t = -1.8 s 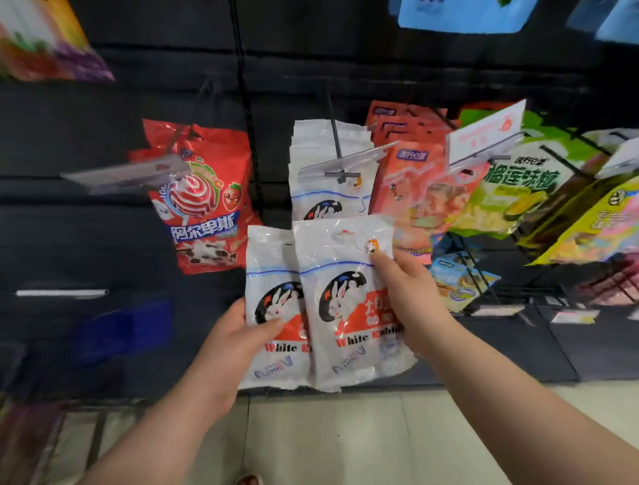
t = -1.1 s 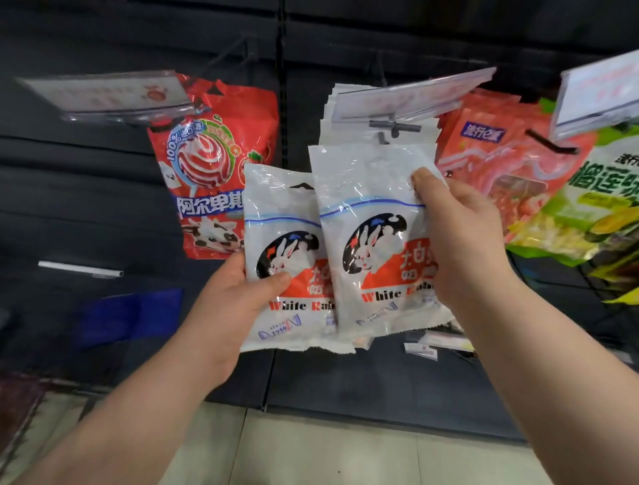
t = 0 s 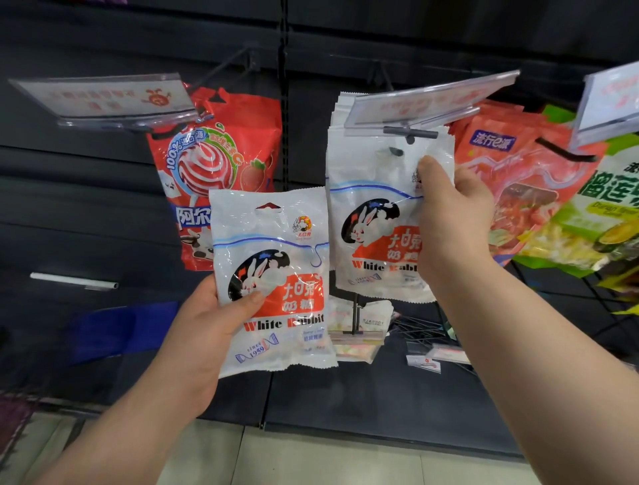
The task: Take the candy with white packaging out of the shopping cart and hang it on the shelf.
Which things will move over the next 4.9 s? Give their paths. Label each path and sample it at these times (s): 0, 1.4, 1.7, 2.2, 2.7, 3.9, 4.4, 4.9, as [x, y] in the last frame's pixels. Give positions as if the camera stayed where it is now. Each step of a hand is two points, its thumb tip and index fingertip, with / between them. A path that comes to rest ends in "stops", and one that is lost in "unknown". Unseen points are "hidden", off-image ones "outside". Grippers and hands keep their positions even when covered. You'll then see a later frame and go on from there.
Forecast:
white White Rabbit candy bag: [273, 280] [385, 250] [387, 246] [387, 228] [379, 224] [376, 190] [375, 200] [375, 200]
left hand: [269, 298]/[265, 268] [353, 250]/[363, 238] [352, 246]/[366, 235] [358, 228]/[367, 218] [355, 226]/[354, 212] [359, 211]/[336, 156] [340, 230]/[317, 160] [298, 338]/[268, 244]
right hand: [420, 161]/[434, 187] [437, 162]/[434, 188] [427, 165]/[430, 166] [419, 149]/[417, 150] [415, 147]/[416, 171] [379, 191]/[400, 161] [387, 220]/[424, 192] [398, 340]/[403, 261]

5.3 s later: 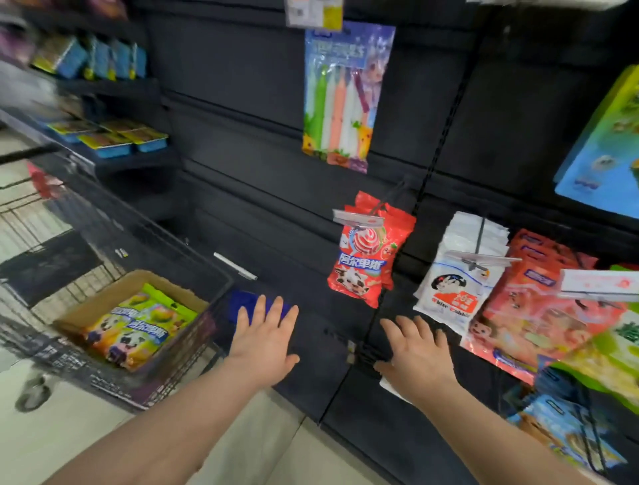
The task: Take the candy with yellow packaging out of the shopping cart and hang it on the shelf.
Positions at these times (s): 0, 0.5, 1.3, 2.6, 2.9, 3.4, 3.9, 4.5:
yellow-green Alpenliebe lollipop bag: [148, 328] [148, 328] [148, 328] [148, 328] [148, 328] [148, 335] [148, 336] [133, 283]
yellow-green Alpenliebe lollipop bag: [120, 316] [120, 316] [120, 316] [120, 316] [120, 316] [129, 320] [123, 316] [101, 267]
left hand: [299, 349]/[293, 297] [102, 338]/[100, 286] [60, 280]/[54, 247] [108, 304]/[124, 288] [116, 317]/[126, 299] [129, 318]/[121, 312] [127, 310]/[126, 316] [102, 265]/[111, 264]
right hand: [373, 354]/[381, 311] [174, 328]/[187, 283] [108, 280]/[118, 250] [134, 321]/[157, 312] [141, 331]/[166, 332] [144, 338]/[159, 342] [142, 335]/[161, 341] [127, 284]/[141, 287]

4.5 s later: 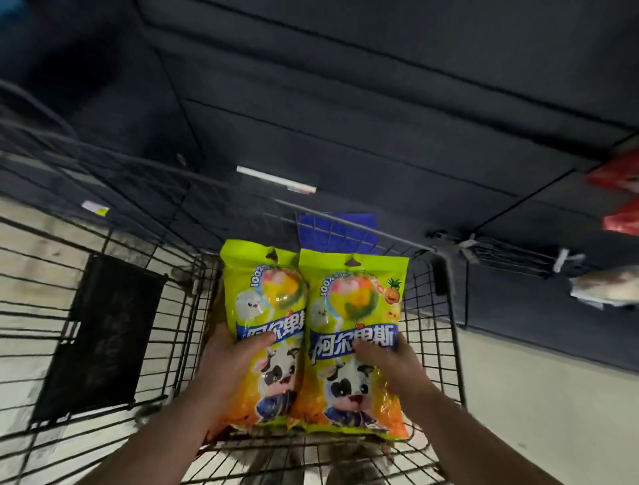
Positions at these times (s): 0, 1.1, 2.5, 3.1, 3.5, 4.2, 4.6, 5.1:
yellow-green Alpenliebe lollipop bag: [351, 343] hidden hidden hidden hidden outside hidden hidden
yellow-green Alpenliebe lollipop bag: [264, 335] outside hidden hidden hidden hidden hidden hidden
left hand: [276, 339]/[269, 319] outside unknown

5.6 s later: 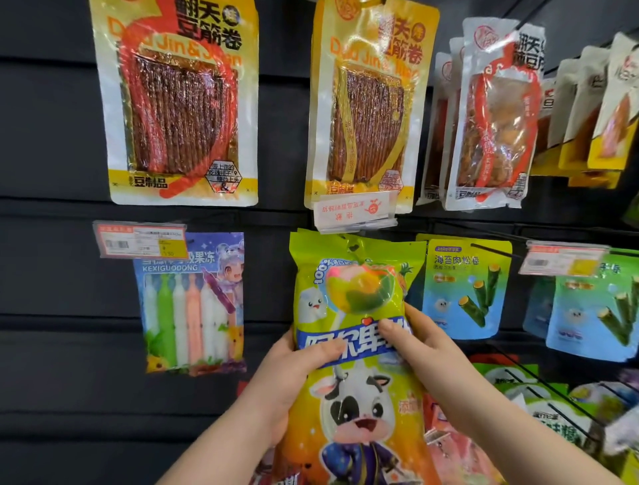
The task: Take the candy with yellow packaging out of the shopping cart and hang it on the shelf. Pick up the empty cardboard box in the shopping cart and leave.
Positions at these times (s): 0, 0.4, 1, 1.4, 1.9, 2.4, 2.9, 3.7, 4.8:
yellow-green Alpenliebe lollipop bag: [356, 358] [353, 340] [343, 315] [345, 315] [345, 315] hidden hidden hidden hidden
left hand: [359, 360]/[341, 333] [339, 325]/[323, 312] [332, 319]/[310, 303] [313, 345]/[294, 291] outside/[145, 437] unknown
right hand: [377, 320]/[378, 304] [360, 302]/[372, 297] [348, 310]/[360, 292] [339, 380]/[337, 327] outside/[224, 428] outside outside outside outside

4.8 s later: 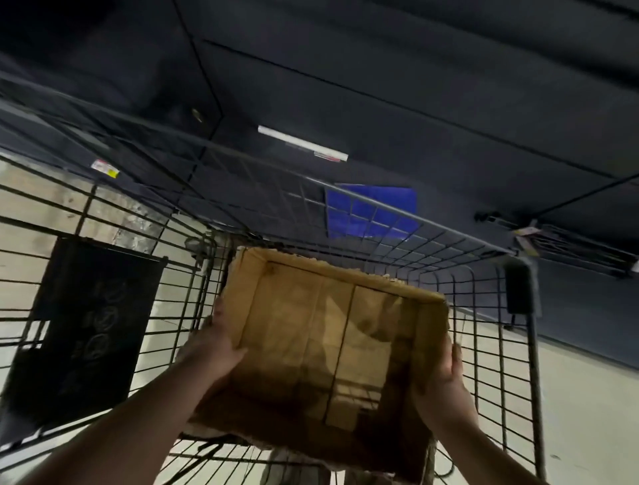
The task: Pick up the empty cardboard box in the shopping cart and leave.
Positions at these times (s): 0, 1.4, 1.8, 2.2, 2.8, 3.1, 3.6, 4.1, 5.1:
open brown cardboard box: [324, 360] [303, 377] outside hidden hidden hidden hidden hidden hidden
left hand: [248, 345]/[216, 292] [50, 436]/[64, 393] unknown
right hand: [415, 377]/[441, 328] [509, 364]/[526, 295] outside unknown

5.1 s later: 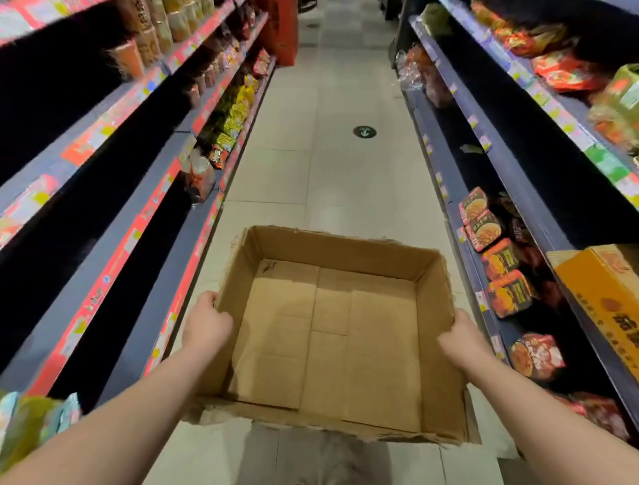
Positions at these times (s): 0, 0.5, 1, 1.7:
open brown cardboard box: [334, 335] [319, 276] [308, 294] [310, 317]
left hand: [218, 314]/[215, 292] [247, 272]/[240, 265] [256, 300]/[252, 296] [267, 324]/[268, 318]
right hand: [448, 337]/[448, 316] [391, 272]/[391, 259] [358, 294]/[358, 287] [350, 322]/[350, 320]

